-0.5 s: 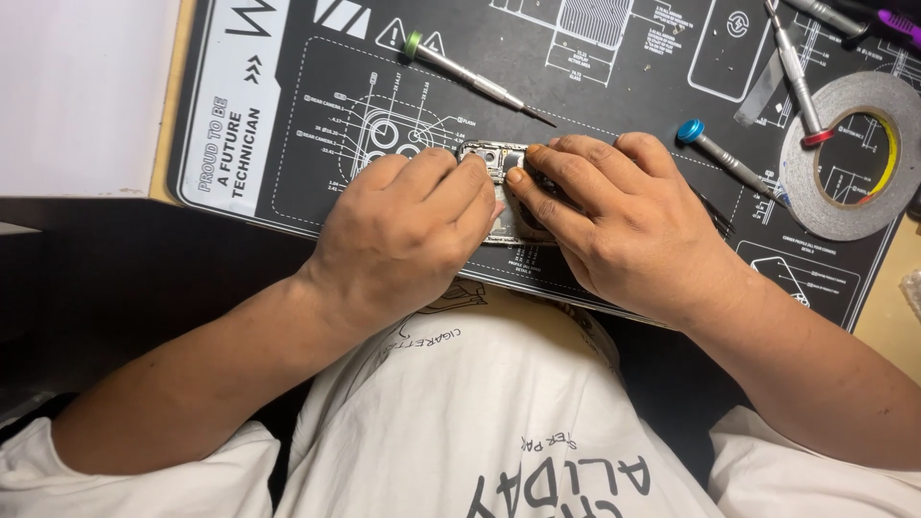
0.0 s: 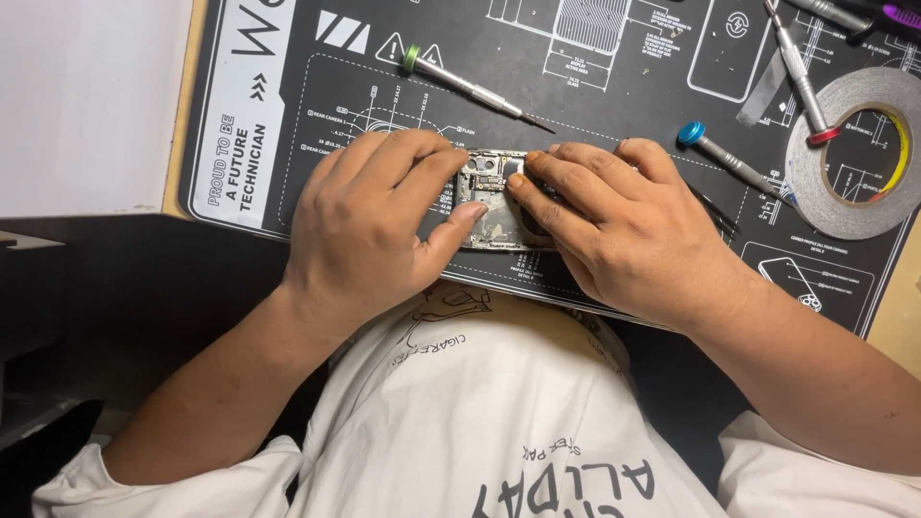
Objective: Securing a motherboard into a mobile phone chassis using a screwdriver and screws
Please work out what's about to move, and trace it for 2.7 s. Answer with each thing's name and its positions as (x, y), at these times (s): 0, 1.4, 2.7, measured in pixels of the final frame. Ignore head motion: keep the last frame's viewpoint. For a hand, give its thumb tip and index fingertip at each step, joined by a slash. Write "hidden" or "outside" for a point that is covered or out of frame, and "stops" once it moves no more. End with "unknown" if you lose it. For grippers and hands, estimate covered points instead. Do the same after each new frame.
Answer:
left hand: (479, 198)/(459, 163) (470, 181)/(453, 190) (473, 187)/(463, 183)
right hand: (552, 202)/(515, 181) (534, 212)/(517, 185) (536, 213)/(520, 185)

